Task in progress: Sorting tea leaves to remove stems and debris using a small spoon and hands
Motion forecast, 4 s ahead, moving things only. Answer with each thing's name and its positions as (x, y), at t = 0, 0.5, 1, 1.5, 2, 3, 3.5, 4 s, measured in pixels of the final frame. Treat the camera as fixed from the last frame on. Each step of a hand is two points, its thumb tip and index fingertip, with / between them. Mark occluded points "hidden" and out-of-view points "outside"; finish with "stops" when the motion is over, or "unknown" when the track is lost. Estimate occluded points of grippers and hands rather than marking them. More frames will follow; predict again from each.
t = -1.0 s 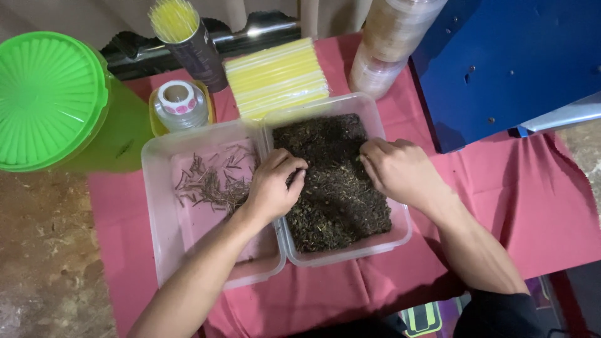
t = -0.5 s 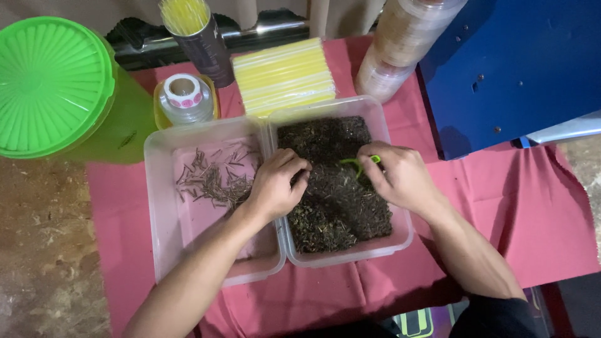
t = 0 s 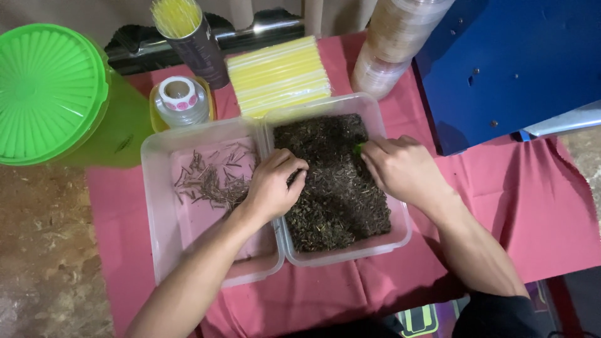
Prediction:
small green plastic spoon: (360, 148) (357, 156) (354, 164) (350, 154) (359, 160) (365, 188) (353, 184) (346, 158)
right hand: (363, 157)/(366, 153) (364, 169)/(379, 171) (362, 157)/(361, 157) (362, 159)/(363, 156) (366, 149)/(369, 148) (374, 189)/(379, 190) (342, 184)/(346, 193) (343, 151)/(348, 154)

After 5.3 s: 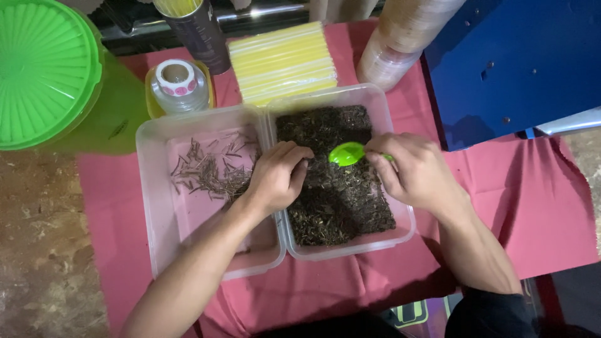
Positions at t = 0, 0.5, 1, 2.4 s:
small green plastic spoon: (354, 154) (371, 168) (371, 164) (339, 161)
left hand: (305, 157)/(312, 154) (304, 168)/(307, 163) (312, 165)/(309, 165) (317, 168)/(309, 169)
right hand: (369, 155)/(366, 151) (377, 147)/(383, 149) (381, 143)/(385, 146) (361, 149)/(356, 150)

